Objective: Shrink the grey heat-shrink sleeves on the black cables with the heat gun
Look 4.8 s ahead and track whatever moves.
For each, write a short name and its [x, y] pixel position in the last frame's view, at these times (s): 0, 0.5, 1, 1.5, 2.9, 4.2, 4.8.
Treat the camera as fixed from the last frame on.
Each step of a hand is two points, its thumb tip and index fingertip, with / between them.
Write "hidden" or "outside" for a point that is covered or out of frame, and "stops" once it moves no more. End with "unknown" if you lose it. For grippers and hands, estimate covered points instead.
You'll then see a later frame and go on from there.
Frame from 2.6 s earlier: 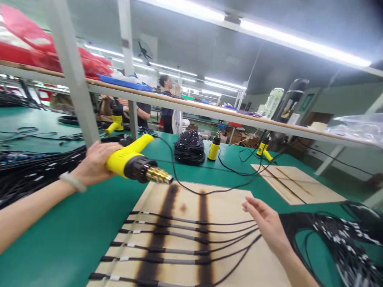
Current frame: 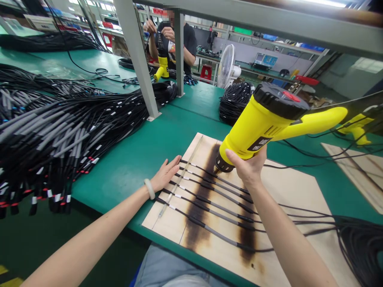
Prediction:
yellow heat gun: [259, 128] [255, 126] [253, 125] [252, 125] [243, 129] [250, 135] [245, 134]
right hand: [226, 151]/[249, 135] [224, 150]/[247, 134] [222, 150]/[245, 134] [220, 151]/[243, 136] [211, 153]/[235, 139] [215, 164]/[237, 144] [211, 164]/[234, 143]

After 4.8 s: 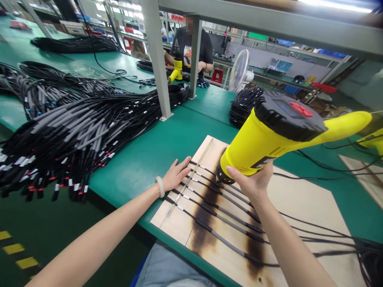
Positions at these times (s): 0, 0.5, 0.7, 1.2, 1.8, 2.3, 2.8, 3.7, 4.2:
yellow heat gun: [262, 139] [260, 138] [259, 139] [256, 141] [260, 139] [277, 158] [276, 158] [267, 149] [265, 148]
right hand: [225, 167]/[249, 147] [225, 165]/[248, 146] [224, 166]/[247, 146] [223, 167]/[244, 149] [223, 164]/[249, 148] [232, 180]/[253, 164] [232, 181]/[257, 163] [224, 174]/[243, 163] [223, 176]/[241, 160]

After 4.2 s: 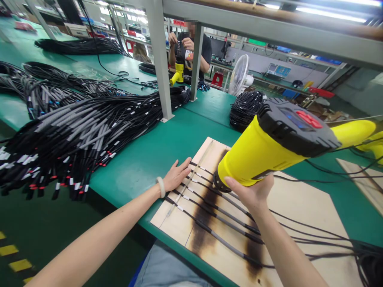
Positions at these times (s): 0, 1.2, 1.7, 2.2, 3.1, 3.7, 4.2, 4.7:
yellow heat gun: [264, 149] [258, 149] [258, 147] [264, 134] [281, 163] [288, 180] [282, 177] [288, 178]
right hand: [224, 176]/[241, 161] [219, 177]/[241, 157] [221, 178]/[242, 157] [226, 158]/[250, 143] [233, 189]/[252, 174] [233, 205]/[252, 192] [231, 202]/[249, 190] [232, 207]/[246, 186]

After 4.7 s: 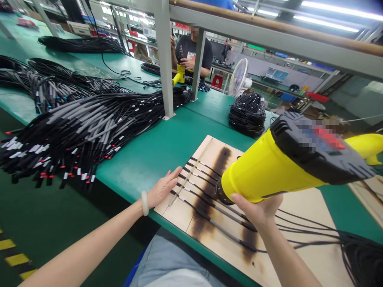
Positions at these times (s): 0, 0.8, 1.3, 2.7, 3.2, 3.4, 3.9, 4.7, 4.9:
yellow heat gun: [276, 163] [263, 153] [257, 154] [263, 162] [259, 158] [259, 159] [261, 160] [257, 155] [259, 154]
right hand: [229, 189]/[241, 173] [220, 181]/[236, 168] [216, 182]/[232, 170] [216, 195]/[228, 178] [214, 192]/[222, 180] [215, 192]/[223, 181] [214, 195]/[226, 168] [215, 186]/[226, 171] [217, 184]/[226, 172]

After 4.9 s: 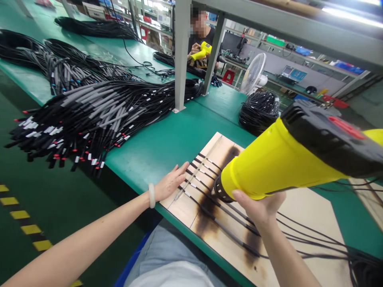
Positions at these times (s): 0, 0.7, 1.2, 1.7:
yellow heat gun: [282, 158] [303, 187] [309, 200] [309, 199]
left hand: [186, 175]/[191, 163] [186, 176]/[188, 162] [176, 189]/[179, 171] [176, 189]/[181, 171]
right hand: [231, 184]/[241, 173] [235, 218]/[251, 189] [241, 228]/[267, 199] [241, 227]/[261, 192]

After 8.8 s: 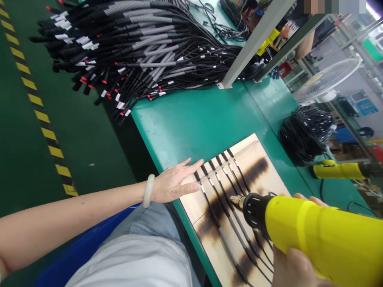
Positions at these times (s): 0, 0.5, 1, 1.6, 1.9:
yellow heat gun: [320, 238] [320, 240] [321, 243] [354, 251] outside
left hand: [200, 187]/[203, 161] [201, 187]/[203, 162] [200, 187]/[203, 161] [196, 183]/[202, 160] [196, 176]/[203, 153]

